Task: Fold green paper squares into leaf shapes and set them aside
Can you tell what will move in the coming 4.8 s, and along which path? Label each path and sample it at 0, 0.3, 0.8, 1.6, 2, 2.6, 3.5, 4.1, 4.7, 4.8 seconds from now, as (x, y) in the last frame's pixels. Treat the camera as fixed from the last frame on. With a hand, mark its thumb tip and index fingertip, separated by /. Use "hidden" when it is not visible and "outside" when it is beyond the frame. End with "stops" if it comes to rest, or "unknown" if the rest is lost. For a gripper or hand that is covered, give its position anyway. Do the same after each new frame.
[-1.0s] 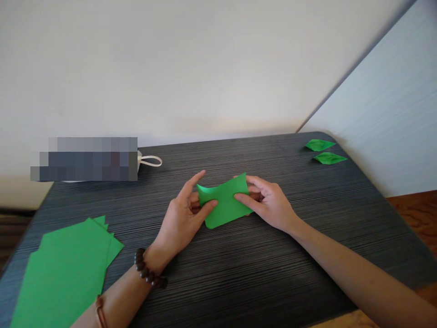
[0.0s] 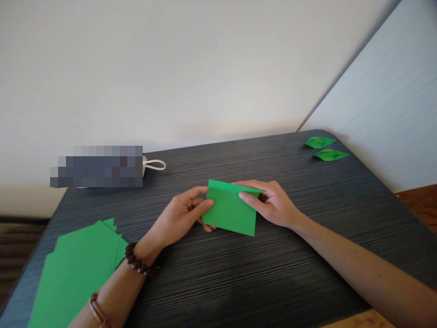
green paper square: (231, 207) (233, 208) (229, 211) (233, 211) (233, 211) (233, 212) (233, 211) (233, 209) (235, 213) (239, 220)
left hand: (215, 202)/(218, 192) (215, 205)/(219, 204) (209, 196)/(218, 197) (218, 207)/(220, 195) (217, 209)/(219, 195) (218, 211)/(219, 195) (217, 212)/(220, 195) (218, 211)/(219, 194) (223, 217)/(224, 204) (228, 222)/(230, 213)
right hand: (241, 197)/(230, 187) (241, 204)/(232, 189) (249, 207)/(225, 208) (251, 205)/(229, 209) (250, 206)/(227, 208) (247, 207)/(228, 206) (248, 207)/(228, 203) (251, 204)/(228, 198) (236, 208)/(232, 205) (235, 211)/(233, 209)

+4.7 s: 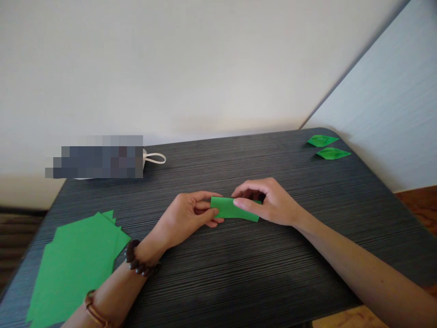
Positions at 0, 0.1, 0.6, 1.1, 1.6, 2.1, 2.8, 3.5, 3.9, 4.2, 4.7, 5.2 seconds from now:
green paper square: (235, 209) (239, 215) (240, 217) (243, 222) (245, 227) (242, 238) (232, 231) (228, 227) (224, 220) (225, 225) (231, 226) (242, 223)
left hand: (224, 212)/(225, 200) (228, 217)/(230, 208) (228, 221)/(231, 214) (229, 223)/(232, 217) (231, 226)/(230, 229) (230, 221)/(224, 236) (219, 209)/(212, 227) (218, 210)/(209, 228) (211, 202)/(196, 223) (218, 213)/(227, 210) (219, 215)/(221, 220) (212, 216)/(219, 218)
right hand: (237, 204)/(233, 201) (235, 206)/(233, 205) (236, 210)/(236, 210) (237, 212)/(238, 213) (235, 217)/(238, 218) (234, 227)/(238, 227) (241, 216)/(243, 223) (237, 214)/(238, 218) (248, 210)/(249, 215) (250, 214)/(250, 220) (241, 213)/(245, 218) (250, 209)/(257, 213)

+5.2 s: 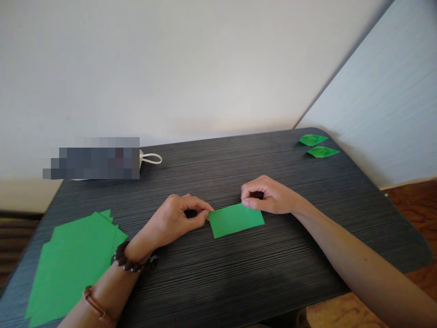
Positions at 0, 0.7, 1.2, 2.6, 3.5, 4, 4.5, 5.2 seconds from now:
green paper square: (236, 220) (223, 221) (226, 222) (222, 206) stops
left hand: (207, 213)/(214, 215) (220, 208)/(221, 213) (222, 210)/(209, 224) (217, 212)/(225, 202) (214, 212)/(220, 200) (214, 212)/(222, 199) (218, 210)/(222, 200) (217, 208)/(221, 199)
right hand: (244, 205)/(250, 210) (237, 211)/(246, 215) (239, 211)/(254, 214) (239, 206)/(224, 199) (238, 212)/(223, 205) (237, 212)/(222, 205) (237, 214)/(222, 206) (239, 206)/(226, 201)

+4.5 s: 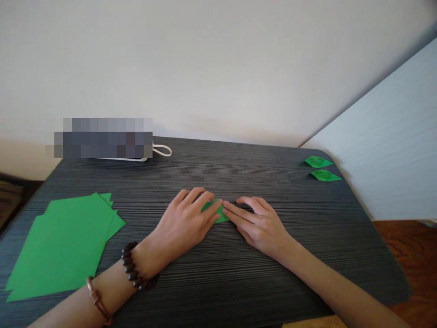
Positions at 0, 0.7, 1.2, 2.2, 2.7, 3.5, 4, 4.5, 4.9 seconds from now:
green paper square: (219, 212) (222, 212) (223, 212) (222, 212) (219, 225) (232, 209) (226, 198) stops
left hand: (218, 214)/(223, 204) (217, 211)/(222, 203) (218, 211)/(222, 204) (218, 210)/(222, 203) (215, 216)/(226, 208) (217, 225)/(227, 213) (216, 217)/(224, 204) (220, 215)/(222, 215) (221, 219)/(226, 214)
right hand: (235, 221)/(222, 210) (239, 213)/(227, 206) (250, 223)/(237, 214) (250, 228)/(245, 229) (245, 225)/(233, 213) (233, 216)/(230, 189) (236, 219)/(231, 213) (236, 214)/(232, 212) (236, 208)/(236, 208)

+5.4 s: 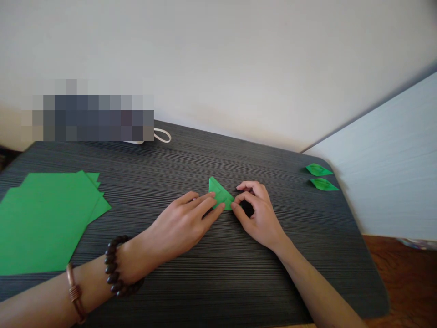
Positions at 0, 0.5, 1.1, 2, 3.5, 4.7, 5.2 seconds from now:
left hand: (212, 218)/(225, 208) (213, 219)/(224, 208) (220, 226)/(225, 208) (220, 226)/(227, 209) (219, 227)/(226, 210) (214, 223)/(219, 218) (214, 224)/(223, 216)
right hand: (236, 205)/(235, 205) (235, 205)/(236, 207) (234, 205)/(236, 207) (233, 203)/(236, 205) (243, 208)/(237, 200) (226, 209)/(231, 200) (227, 207)/(231, 198)

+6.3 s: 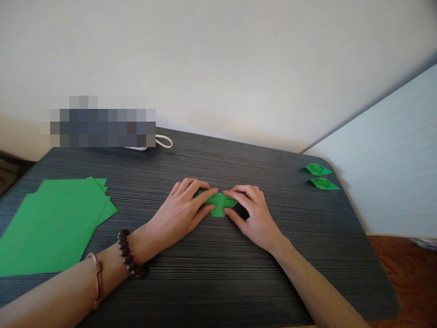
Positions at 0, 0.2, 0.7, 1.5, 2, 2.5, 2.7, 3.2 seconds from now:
green paper square: (218, 203) (218, 204) (218, 211) stops
left hand: (212, 206)/(218, 191) (212, 205)/(217, 193) (212, 204)/(214, 204) (215, 207)/(212, 207) (211, 209)/(215, 206) (207, 211)/(215, 209) (208, 215)/(215, 210) (202, 227)/(215, 211)
right hand: (228, 210)/(224, 194) (228, 210)/(224, 195) (227, 212)/(225, 204) (227, 210)/(225, 208) (233, 208)/(227, 205) (236, 213)/(224, 208) (236, 216)/(223, 210) (238, 224)/(227, 210)

